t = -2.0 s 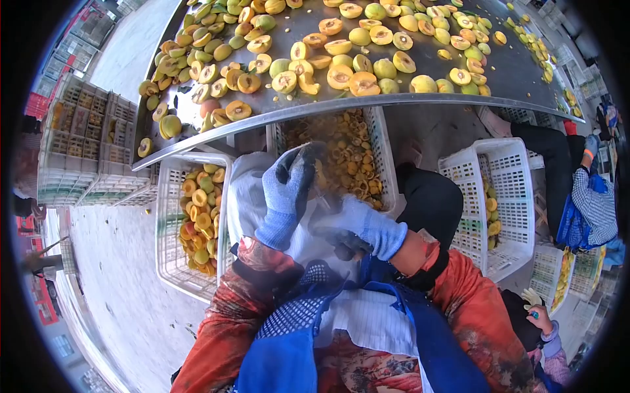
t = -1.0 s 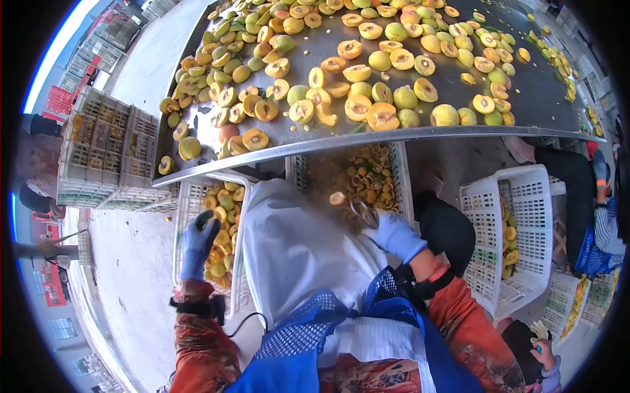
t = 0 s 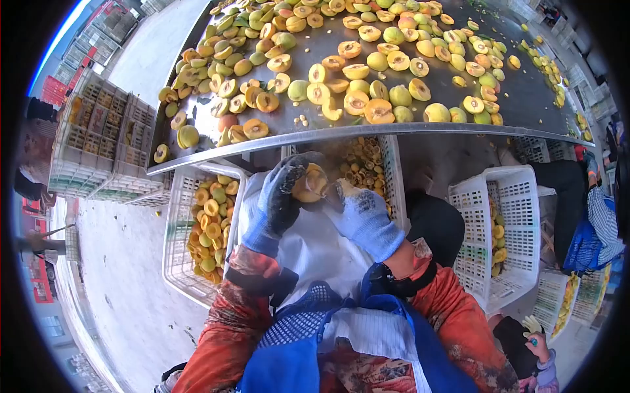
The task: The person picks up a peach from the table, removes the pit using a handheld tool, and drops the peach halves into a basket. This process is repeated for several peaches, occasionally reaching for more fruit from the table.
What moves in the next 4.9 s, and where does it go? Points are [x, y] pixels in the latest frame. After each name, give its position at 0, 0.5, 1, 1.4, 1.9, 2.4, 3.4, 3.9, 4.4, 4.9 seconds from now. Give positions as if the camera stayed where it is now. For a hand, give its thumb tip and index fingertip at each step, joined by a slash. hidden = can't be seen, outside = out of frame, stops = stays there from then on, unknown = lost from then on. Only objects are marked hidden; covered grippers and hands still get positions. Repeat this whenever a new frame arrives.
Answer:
metal pitting tool: [328, 192] [334, 210] [331, 224] [329, 225] [328, 227] [325, 224] [339, 218] [340, 208] [357, 189] [363, 187]
yellow peach half: [309, 184] [314, 211] [322, 209] [322, 210] [324, 207] [323, 197] [338, 198] [337, 186] hidden hidden
narrow yellow peach wedge: [331, 111] [331, 111] [331, 111] [331, 111] [331, 111] [331, 111] [331, 111] [331, 111] [331, 111] [286, 92]
left hand: [319, 199]/[307, 160] [310, 190]/[324, 182] [315, 192]/[326, 184] [318, 196]/[325, 186] [320, 195]/[323, 185] [319, 179]/[322, 172] [337, 187]/[346, 185] [336, 174]/[339, 166] [228, 155]/[219, 142] [291, 111]/[287, 98]
right hand: [328, 207]/[338, 189] [333, 230]/[343, 214] [324, 244]/[336, 232] [319, 250]/[328, 234] [315, 252]/[323, 246] [317, 240]/[320, 246] [335, 247]/[339, 250] [340, 229]/[339, 232] [365, 203]/[371, 197] [365, 196]/[373, 192]

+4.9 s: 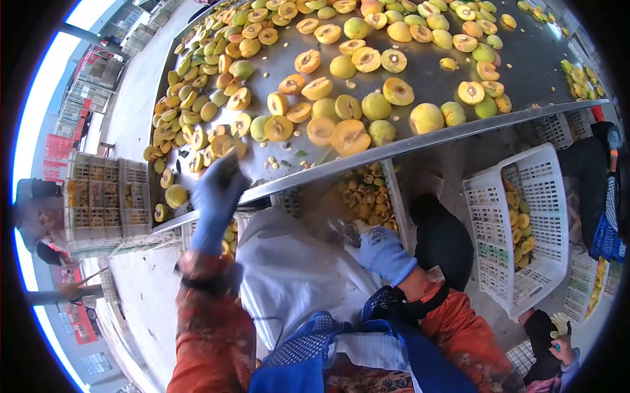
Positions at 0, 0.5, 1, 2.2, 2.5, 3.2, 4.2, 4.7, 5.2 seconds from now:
metal pitting tool: [344, 231] [344, 230] [338, 227] [303, 284] [295, 309] [300, 301] [301, 298] [301, 294] [351, 248]
yellow peach half: [279, 129] [279, 129] [231, 185] [277, 286] [290, 277] [305, 260] [300, 265] [307, 253] hidden
left hand: [240, 174]/[235, 158] [263, 139]/[246, 118] [219, 178]/[232, 167] [263, 289]/[270, 261] [267, 270]/[283, 254] [300, 258]/[297, 234] [299, 258]/[302, 240] [300, 249]/[299, 224] [207, 266]/[197, 254]
right hand: [346, 243]/[357, 233] [345, 248]/[353, 228] [336, 244]/[347, 229] [291, 307]/[296, 293] [284, 328]/[289, 321] [288, 319]/[302, 324] [301, 316]/[301, 315] [302, 320]/[297, 312] [352, 262]/[357, 253]

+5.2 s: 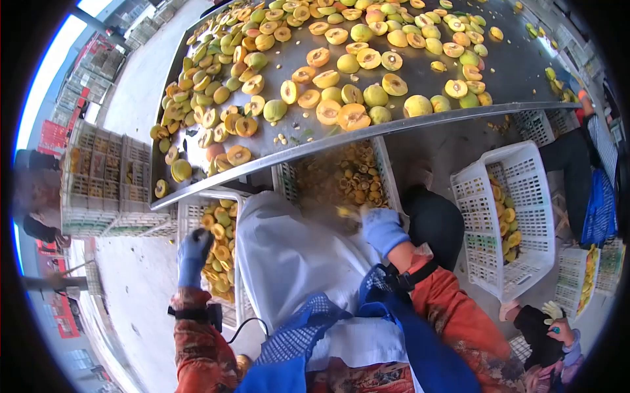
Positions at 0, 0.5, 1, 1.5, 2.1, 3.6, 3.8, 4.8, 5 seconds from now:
metal pitting tool: [352, 213] [345, 207] [329, 204] [310, 228] [315, 231] [314, 248] [308, 245] [344, 212] [340, 198]
orange peach half: [329, 112] [334, 108] [269, 194] [278, 229] [294, 227] [309, 220] [306, 218] hidden hidden
large orange peach half: [353, 118] [353, 118] [353, 118] [353, 118] [353, 118] [353, 118] [353, 118] [314, 108] [253, 169]
left hand: [209, 233]/[199, 223] [335, 117]/[329, 94] [247, 179]/[267, 170] [268, 212]/[283, 204] [284, 208]/[290, 200] [311, 205]/[320, 200] [307, 205]/[307, 191] [316, 106]/[314, 101] [243, 162]/[255, 148]
right hand: [353, 226]/[358, 219] [352, 221]/[360, 207] [330, 223]/[339, 208] [318, 241]/[320, 224] [318, 252]/[324, 237] [320, 271]/[315, 269] [314, 264]/[307, 263] [350, 223]/[358, 213] [340, 218]/[350, 204]

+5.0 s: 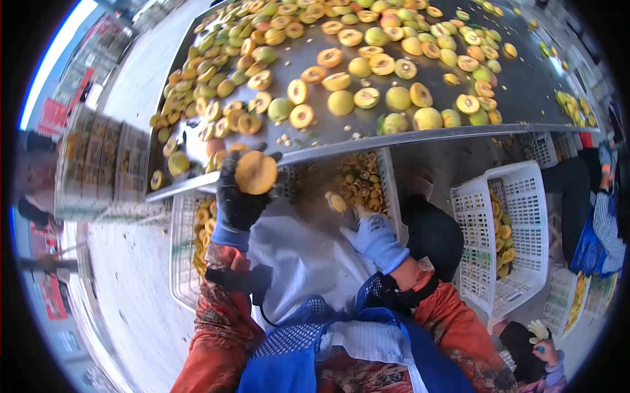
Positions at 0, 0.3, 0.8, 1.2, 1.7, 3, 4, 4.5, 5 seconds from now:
metal pitting tool: [343, 208] [307, 231] [307, 239] [307, 244] [318, 245] [314, 255] [348, 215] [296, 214] [314, 240]
large orange peach half: [256, 173] [273, 227] [266, 235] [275, 244] [289, 249] [307, 229] hidden hidden hidden
orange peach half: [301, 116] [301, 116] [301, 116] [301, 116] [301, 116] [301, 116] [307, 112] [283, 205] [294, 230]
left hand: [246, 165]/[258, 150] [265, 215]/[274, 199] [263, 228]/[266, 211] [281, 237]/[278, 217] [283, 234]/[288, 216] [305, 212]/[312, 196] [311, 119]/[302, 102] [272, 195]/[284, 184] [280, 221]/[288, 206]
right hand: [342, 228]/[353, 214] [307, 245]/[316, 224] [317, 256]/[325, 239] [308, 255]/[317, 241] [320, 261]/[327, 245] [314, 272]/[310, 274] [350, 228]/[360, 218] [309, 233]/[317, 215] [305, 261]/[314, 245]

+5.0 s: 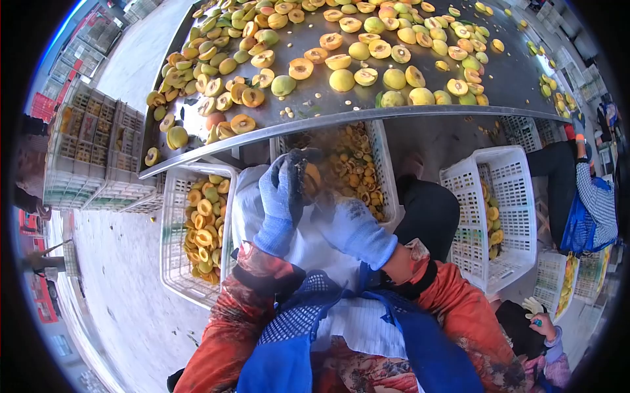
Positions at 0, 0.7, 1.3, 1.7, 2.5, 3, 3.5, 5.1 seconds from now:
metal pitting tool: [324, 197] [334, 200] [324, 203] [321, 204] [364, 200] [339, 192] [373, 205] [343, 167]
orange peach half: [310, 180] [342, 183] [328, 184] [333, 190] [387, 191] [382, 191] [402, 199] hidden
green-skinned peach half: [283, 85] [283, 85] [283, 85] [283, 85] [283, 85] [283, 85] [283, 85] [278, 135]
left hand: [300, 165]/[305, 155] [314, 174]/[318, 159] [324, 179]/[325, 165] [334, 188]/[330, 167] [356, 161]/[361, 163] [335, 156]/[341, 145] [355, 160]/[364, 160] [269, 126]/[282, 115]
right hand: [315, 218]/[323, 203] [335, 216]/[337, 206] [317, 222]/[322, 206] [324, 219]/[332, 216] [349, 230]/[353, 239] [342, 220]/[340, 214] [364, 239]/[354, 240] [345, 183]/[356, 166]

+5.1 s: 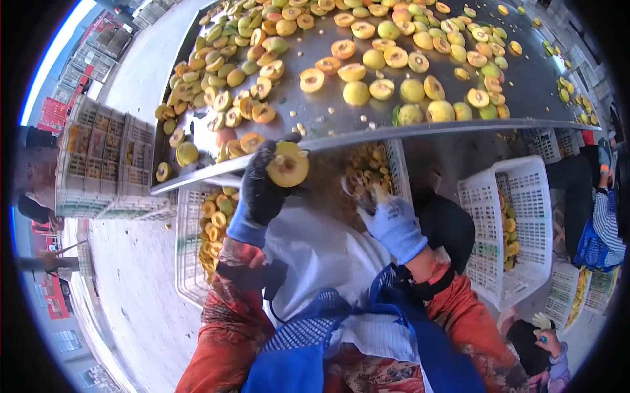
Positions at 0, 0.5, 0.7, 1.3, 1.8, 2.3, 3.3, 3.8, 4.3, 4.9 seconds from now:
metal pitting tool: [357, 194] [346, 219] [348, 226] [346, 248] [349, 238] [352, 230] [356, 239] [357, 238] [353, 246] [353, 220]
green-skinned peach half: [287, 165] [324, 215] [335, 221] [343, 231] [345, 205] [347, 198] [357, 212] [362, 212] [364, 221] [239, 208]
left hand: [276, 157]/[291, 142] [327, 218]/[315, 187] [329, 215]/[327, 193] [346, 221]/[346, 198] [325, 191]/[330, 180] [329, 177]/[337, 165] [346, 188]/[355, 184] [354, 184]/[366, 187] [359, 200]/[371, 196] [244, 210]/[230, 190]
right hand: [359, 211]/[371, 193] [350, 239]/[358, 221] [348, 249]/[355, 236] [334, 267]/[342, 273] [333, 264]/[341, 268] [347, 257]/[346, 256] [345, 267]/[344, 273] [348, 266]/[348, 273] [347, 269]/[352, 279] [355, 263]/[348, 256]

